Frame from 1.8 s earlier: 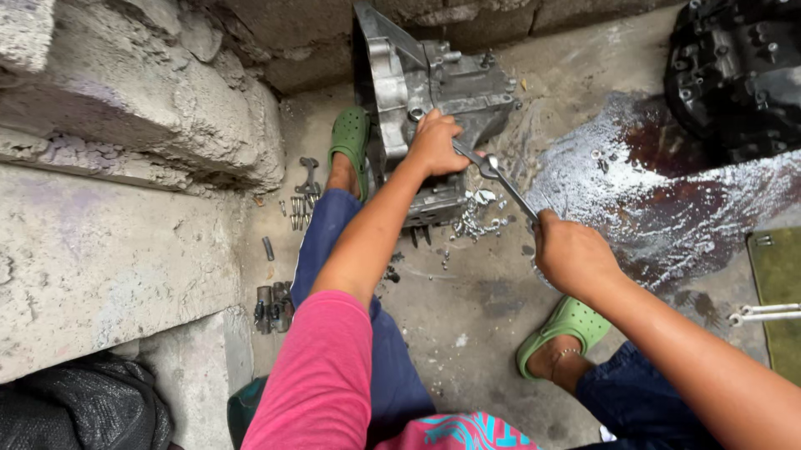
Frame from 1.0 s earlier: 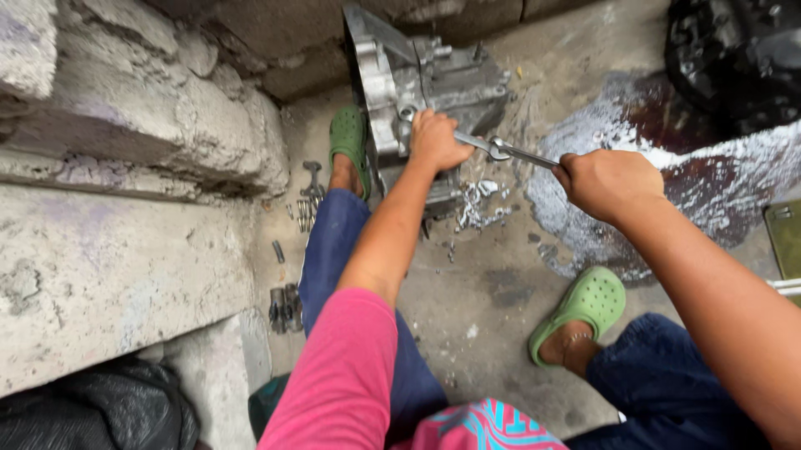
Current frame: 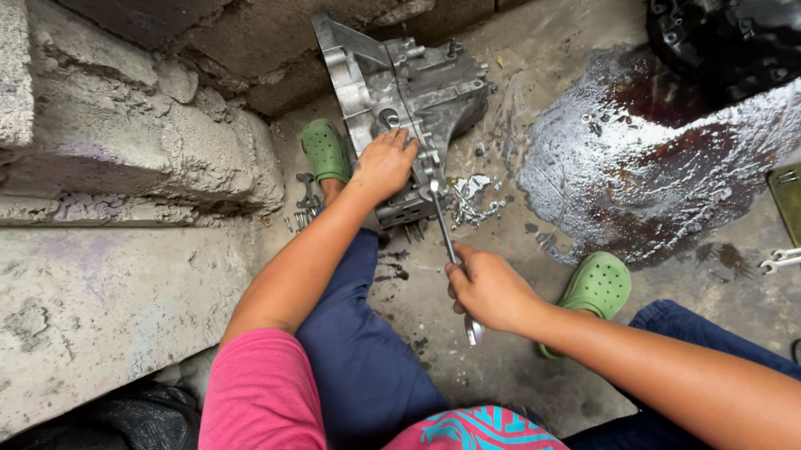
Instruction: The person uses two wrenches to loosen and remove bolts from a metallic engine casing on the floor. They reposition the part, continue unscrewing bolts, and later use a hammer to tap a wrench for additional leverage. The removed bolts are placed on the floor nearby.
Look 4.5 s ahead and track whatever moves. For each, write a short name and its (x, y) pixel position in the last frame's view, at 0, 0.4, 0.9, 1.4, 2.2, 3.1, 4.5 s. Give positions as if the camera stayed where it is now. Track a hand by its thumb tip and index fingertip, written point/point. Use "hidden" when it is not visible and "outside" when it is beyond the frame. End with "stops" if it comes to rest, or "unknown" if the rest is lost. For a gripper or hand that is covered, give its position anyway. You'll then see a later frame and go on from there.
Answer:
shorter steel combination wrench: (412, 156) (405, 155) (398, 157) (387, 159) (400, 160) (445, 128) (426, 130)
long steel combination wrench: (453, 259) (436, 259) (417, 253) (381, 261) (412, 260) (541, 198) (480, 202)
left hand: (409, 158)/(416, 136) (401, 153)/(411, 127) (412, 161)/(397, 129) (403, 171)/(395, 137) (420, 156)/(402, 142) (468, 108)/(440, 121) (465, 129)/(442, 144)
right hand: (448, 267)/(449, 270) (430, 271)/(432, 258) (406, 259)/(409, 257) (369, 270)/(366, 260) (403, 276)/(409, 239) (537, 213)/(514, 186) (477, 224)/(457, 198)

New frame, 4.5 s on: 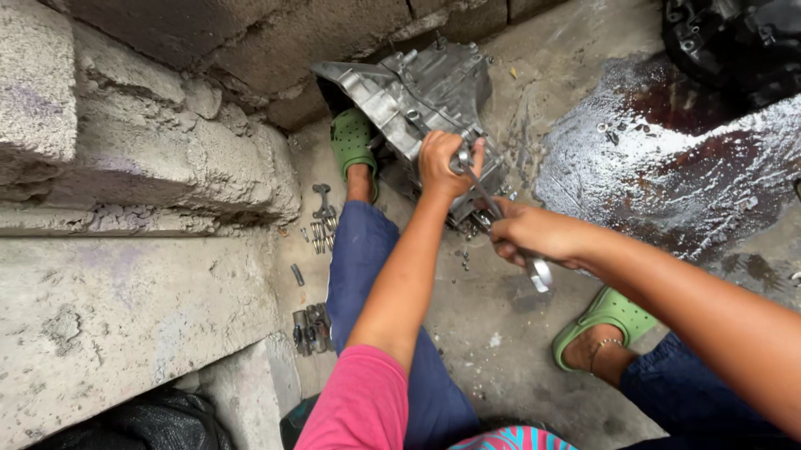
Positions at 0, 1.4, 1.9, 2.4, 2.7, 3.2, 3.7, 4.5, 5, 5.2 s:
shorter steel combination wrench: (442, 143) (464, 129) (457, 130) (452, 131) (450, 139) (460, 133) stops
long steel combination wrench: (497, 212) (573, 154) (568, 156) (555, 158) (563, 164) (577, 163) (569, 171) (558, 189) (583, 201) (588, 188)
left hand: (480, 141)/(458, 156) (530, 109)/(499, 130) (515, 120)/(491, 127) (501, 135)/(482, 126) (483, 154)/(470, 143) (499, 135)/(471, 140) (492, 140)/(473, 137) (482, 156)/(472, 150) (491, 138)/(475, 146) (491, 132)/(475, 141)
right hand: (494, 235)/(474, 209) (578, 162)/(587, 159) (568, 169)/(588, 168) (556, 168)/(572, 170) (566, 170)/(584, 174) (576, 171)/(597, 174) (568, 177)/(587, 182) (562, 199)/(576, 200) (582, 207)/(616, 214) (589, 201)/(621, 203)

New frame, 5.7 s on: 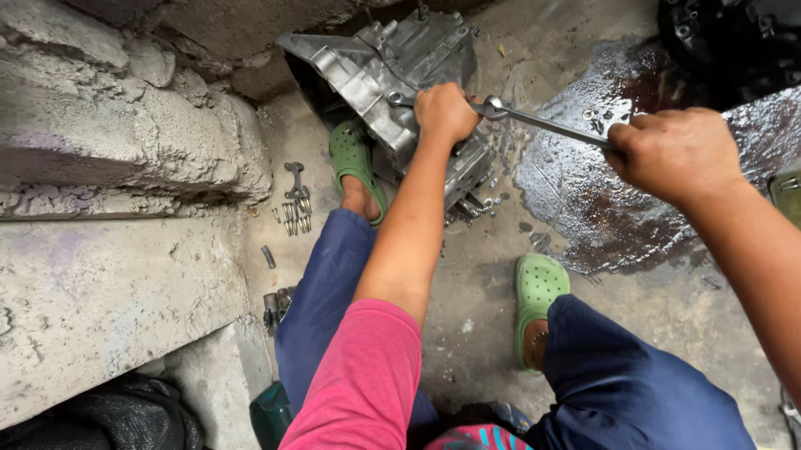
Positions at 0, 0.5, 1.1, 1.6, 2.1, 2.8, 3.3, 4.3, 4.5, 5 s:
long steel combination wrench: (598, 141) (606, 120) (582, 140) (597, 99) (591, 112) (594, 106) (599, 105) (591, 161) (590, 160) (602, 147)
left hand: (480, 100)/(463, 105) (485, 89)/(462, 95) (483, 94)/(457, 100) (485, 93)/(461, 99) (484, 92)/(460, 101) (483, 101)/(465, 95) (488, 100)/(465, 103) (468, 112)/(446, 123) (473, 107)/(453, 115) (482, 109)/(465, 115)
right hand: (608, 150)/(627, 144) (646, 115)/(648, 115) (603, 153)/(604, 140) (582, 106)/(626, 101) (580, 124)/(620, 115) (592, 117)/(644, 114) (597, 111)/(644, 106) (589, 174)/(612, 183) (586, 167)/(607, 165) (595, 157)/(632, 169)

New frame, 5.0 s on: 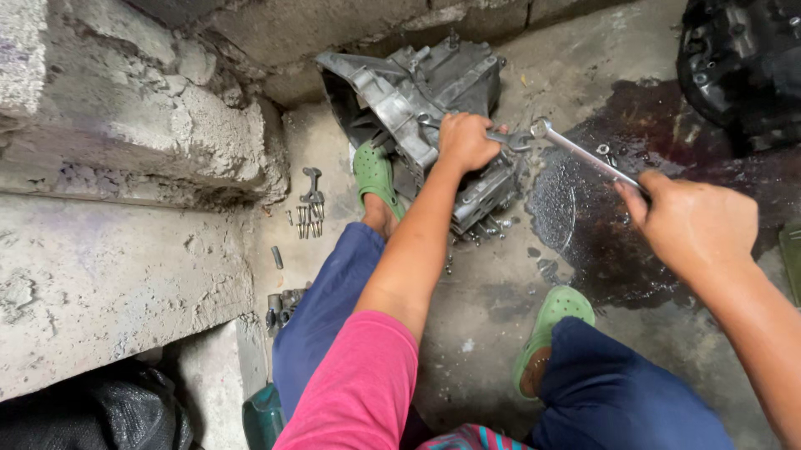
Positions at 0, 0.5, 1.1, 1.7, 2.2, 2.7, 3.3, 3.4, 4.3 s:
long steel combination wrench: (623, 179) (641, 185) (608, 175) (621, 138) (593, 171) (609, 153) (603, 202) (588, 210) (592, 183)
right hand: (617, 187)/(651, 202) (631, 187)/(662, 206) (604, 186)/(635, 194) (608, 153)/(653, 147) (595, 181)/(621, 187) (603, 164)/(643, 161) (607, 213)/(619, 203) (591, 221)/(603, 213) (596, 199)/(603, 191)

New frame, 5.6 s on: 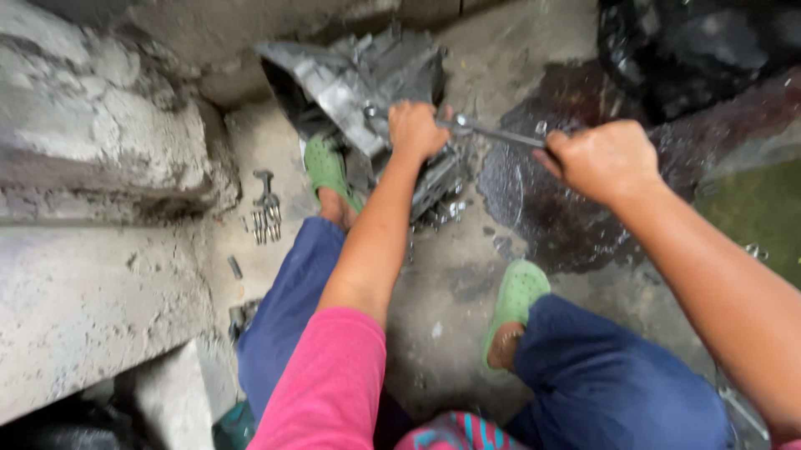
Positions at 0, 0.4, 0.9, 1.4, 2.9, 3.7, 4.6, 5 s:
silver metal engine casing: (369, 106) (367, 108) (365, 101) (364, 104) (388, 103) stops
shorter steel combination wrench: (416, 119) (416, 116) (417, 108) (419, 109) (444, 127) (413, 138) (415, 139) (406, 149)
long steel combination wrench: (542, 145) (550, 135) (563, 116) (562, 115) (575, 152) (516, 219) (517, 205) (465, 242)
left hand: (453, 116)/(434, 118) (459, 101)/(439, 118) (461, 88)/(443, 108) (460, 85)/(444, 106) (477, 116)/(462, 126) (432, 163)/(430, 154) (455, 150)/(436, 153) (437, 163)/(412, 124)
right hand: (539, 155)/(571, 155) (542, 143)/(581, 136) (543, 134)/(592, 118) (550, 130)/(599, 114) (568, 159)/(603, 159) (523, 231)/(534, 231) (526, 219)/(528, 207) (467, 261)/(455, 252)

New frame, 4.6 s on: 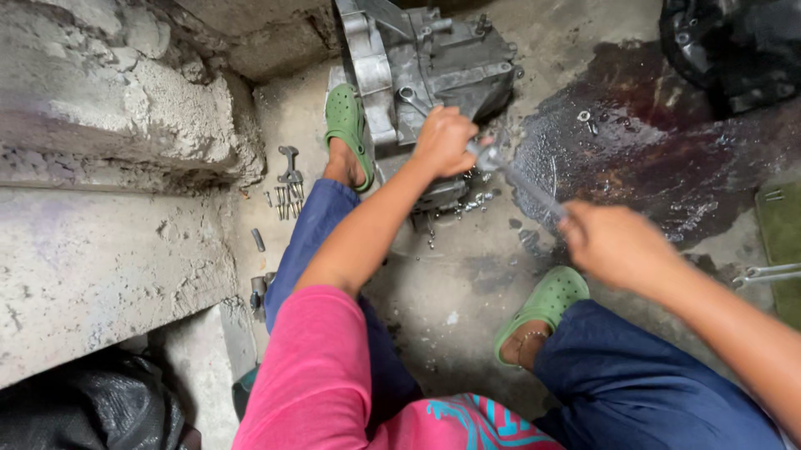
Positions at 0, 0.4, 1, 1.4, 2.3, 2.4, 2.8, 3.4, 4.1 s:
shorter steel combination wrench: (447, 126) (437, 137) (439, 128) (435, 132) (440, 123) (448, 121) (430, 125) (422, 146) (429, 133)
long steel combination wrench: (554, 209) (493, 244) (520, 226) (508, 234) (527, 219) (528, 216) (499, 234) (482, 256) (516, 226)
left hand: (490, 141)/(469, 143) (469, 154)/(445, 111) (473, 137)/(437, 100) (469, 152)/(432, 100) (450, 129)/(410, 90) (450, 130)/(414, 85) (428, 137)/(406, 91) (397, 123)/(398, 115) (406, 123)/(406, 100)
right hand: (563, 225)/(566, 211) (493, 264)/(481, 253) (521, 243)/(509, 233) (505, 251)/(496, 247) (519, 237)/(517, 239) (516, 222)/(513, 225) (485, 243)/(484, 247) (463, 265)/(466, 270) (499, 229)/(498, 239)

